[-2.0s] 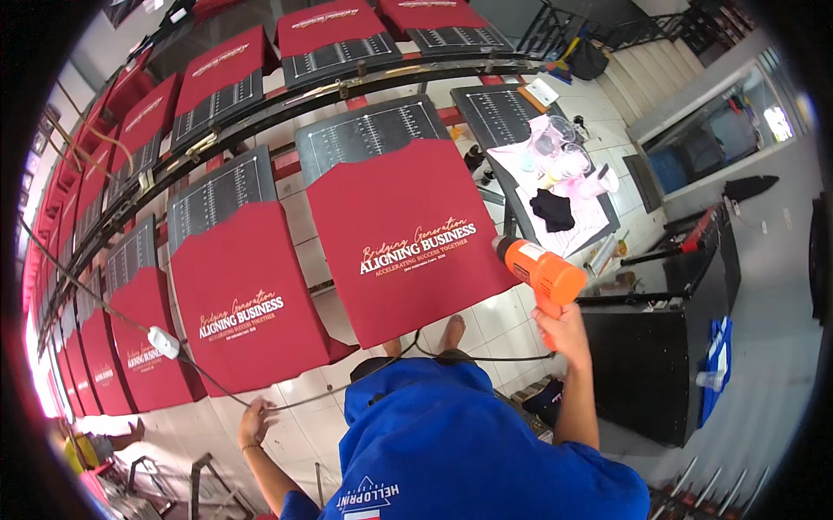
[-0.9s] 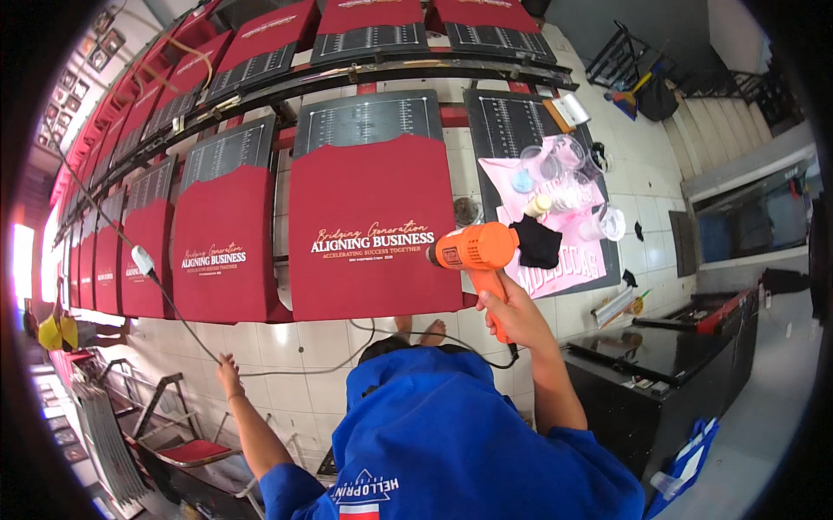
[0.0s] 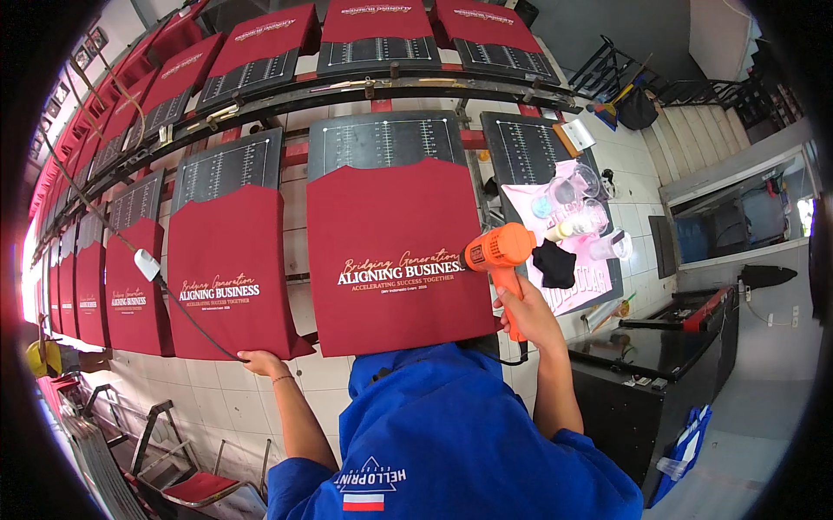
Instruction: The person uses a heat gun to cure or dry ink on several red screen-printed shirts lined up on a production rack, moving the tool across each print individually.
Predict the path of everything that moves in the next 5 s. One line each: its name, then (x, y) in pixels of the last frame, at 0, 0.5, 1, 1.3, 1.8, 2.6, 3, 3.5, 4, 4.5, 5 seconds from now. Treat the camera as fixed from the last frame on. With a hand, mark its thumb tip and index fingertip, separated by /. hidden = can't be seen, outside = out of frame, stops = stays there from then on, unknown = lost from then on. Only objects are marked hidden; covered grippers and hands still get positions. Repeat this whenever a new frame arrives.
orange heat gun: (502, 252) (504, 255) (503, 261) (499, 255) (493, 258) (479, 253) (474, 253) (470, 252) (462, 253) (453, 255) (447, 254)
black power cord with white plug: (245, 360) (244, 362) (244, 362) (244, 362) (245, 362) (246, 361) (244, 360) (228, 350) (214, 341) stops
left hand: (238, 352)/(249, 353) (238, 352)/(250, 354) (239, 352)/(250, 353) (240, 352)/(250, 351) (239, 351)/(250, 352) (240, 351)/(250, 351) (238, 349)/(249, 355) (227, 340)/(209, 348) (217, 337)/(216, 339) stops
right hand: (500, 290)/(497, 281) (500, 293)/(497, 286) (499, 300)/(497, 293) (495, 294)/(492, 288) (488, 298)/(488, 290) (481, 293)/(480, 288) (476, 292)/(478, 292) (474, 293)/(475, 291) (458, 295)/(460, 293) (454, 296)/(457, 294) (450, 296)/(453, 295)

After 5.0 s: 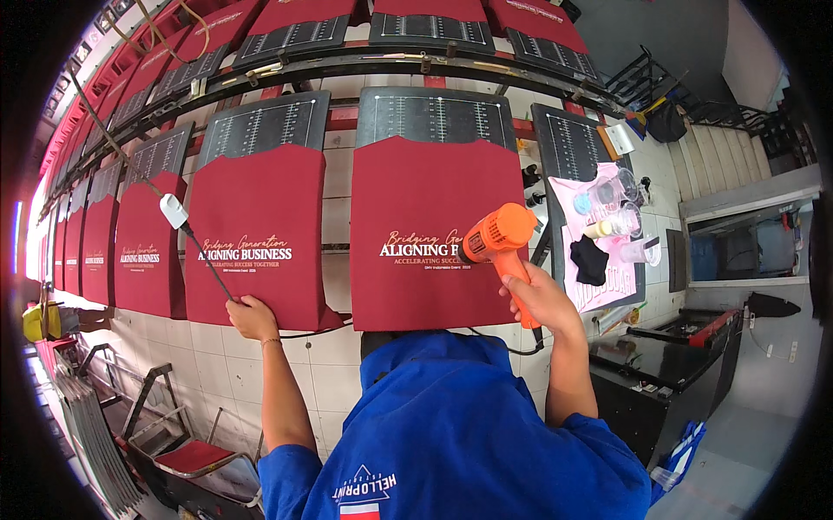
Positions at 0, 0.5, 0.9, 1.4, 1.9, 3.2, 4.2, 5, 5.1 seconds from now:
orange heat gun: (504, 237) (494, 236) (489, 234) (479, 232) (473, 231) (446, 229) (427, 227) (410, 230) (409, 230)
right hand: (504, 278)/(504, 278) (496, 278)/(495, 277) (492, 276)/(493, 276) (482, 275)/(483, 276) (476, 275)/(476, 276) (453, 273)/(456, 274) (436, 271)/(441, 272) (424, 270)/(426, 266) (418, 271)/(422, 267)

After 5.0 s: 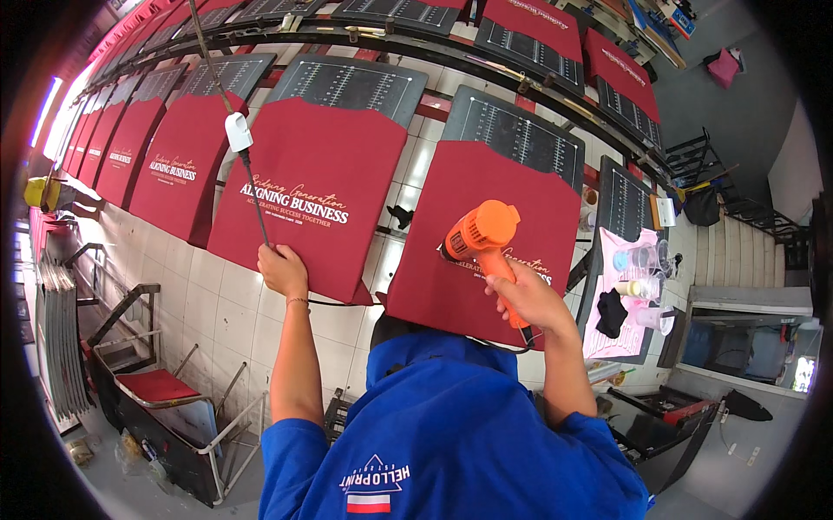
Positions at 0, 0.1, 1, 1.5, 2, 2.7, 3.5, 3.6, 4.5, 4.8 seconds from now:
orange heat gun: (485, 237) (485, 236) (475, 236) (464, 236) (506, 248) (515, 270) (532, 278) (538, 280) (557, 293) (559, 294)
black power cord with white plug: (269, 248) (269, 250) (271, 249) (271, 248) (270, 250) (266, 247) (280, 278) stops
left hand: (279, 246)/(273, 247) (279, 246)/(272, 247) (280, 247)/(272, 247) (281, 246)/(273, 247) (278, 248)/(273, 249) (280, 245)/(257, 240) (457, 266)/(447, 234) unknown
right hand: (489, 277)/(487, 274) (484, 277)/(484, 274) (476, 279)/(478, 278) (468, 278)/(469, 273) (498, 291)/(499, 289) (508, 311)/(508, 312) (522, 318)/(521, 318) (527, 319)/(525, 318) (541, 327)/(539, 325) (547, 330)/(543, 326)

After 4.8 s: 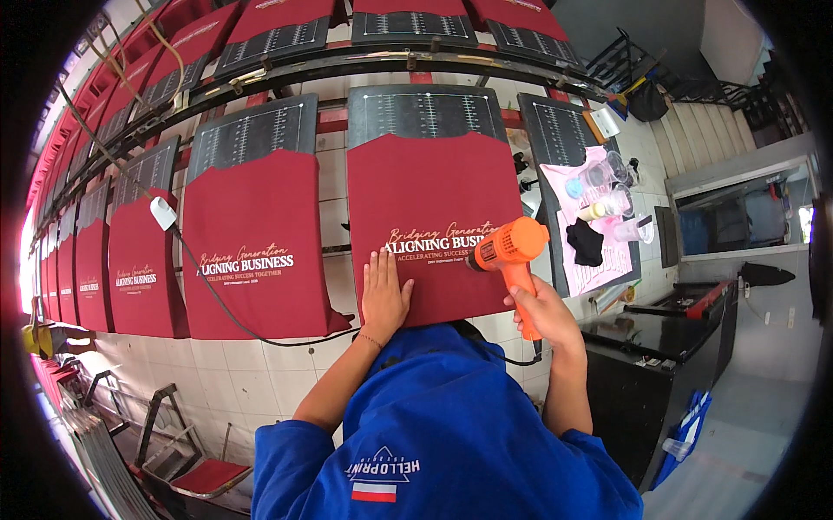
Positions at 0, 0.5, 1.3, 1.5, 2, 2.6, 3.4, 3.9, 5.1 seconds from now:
orange heat gun: (513, 250) (507, 248) (412, 231) (401, 237) (360, 231) (262, 237) (274, 243) (275, 251) (252, 249)
black power cord with white plug: (260, 338) (260, 338) (232, 308) (225, 324) (180, 327) (134, 301) (146, 310) stops
left hand: (410, 280)/(389, 253) (416, 279)/(397, 250) (231, 301)/(224, 301) (227, 317)/(219, 318) (182, 325)/(176, 327) (132, 299)/(132, 300) (145, 306)/(148, 314) stops
right hand: (514, 289)/(510, 286) (506, 289)/(505, 288) (420, 275)/(420, 273) (411, 277)/(411, 274) (373, 293)/(362, 277) (257, 290)/(268, 299) (269, 295)/(276, 302) (269, 306)/(277, 312) (249, 301)/(258, 307)

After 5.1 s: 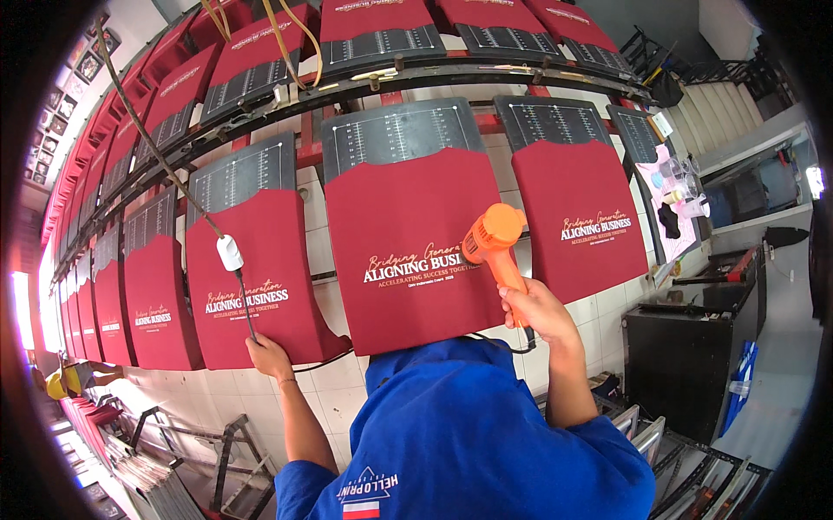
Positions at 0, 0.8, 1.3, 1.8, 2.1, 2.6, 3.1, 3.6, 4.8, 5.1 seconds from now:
orange heat gun: (496, 238) (483, 236) (475, 243) (466, 249) (464, 242) (449, 243) (445, 255) (438, 244) (410, 246) (400, 250)
right hand: (502, 288)/(502, 294) (480, 290)/(480, 295) (478, 294)/(479, 299) (469, 301)/(472, 306) (462, 297)/(463, 302) (454, 297)/(454, 300) (454, 308)/(454, 312) (447, 298)/(447, 301) (422, 302)/(426, 306) (417, 303)/(422, 307)

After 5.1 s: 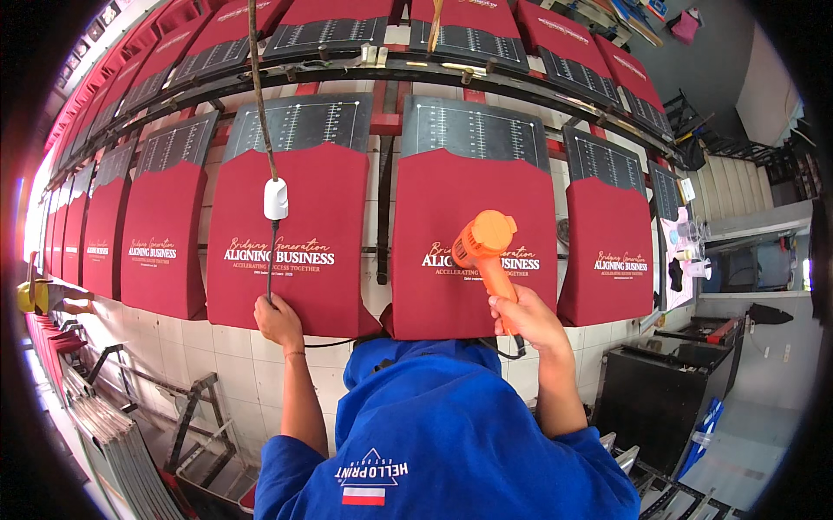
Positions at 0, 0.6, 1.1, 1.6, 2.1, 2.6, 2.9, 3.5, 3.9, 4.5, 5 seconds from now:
orange heat gun: (485, 243) (477, 242) (472, 239) (465, 239) (453, 242) (447, 243) (449, 244) (457, 236) (515, 265) (503, 269) (517, 267)
right hand: (494, 297)/(492, 301) (483, 297)/(482, 303) (478, 295)/(479, 302) (472, 295)/(471, 299) (465, 297)/(465, 301) (464, 300)/(463, 300) (458, 301)/(460, 305) (463, 293)/(462, 296) (518, 316)/(515, 323) (507, 320)/(505, 326) (518, 317)/(514, 321)

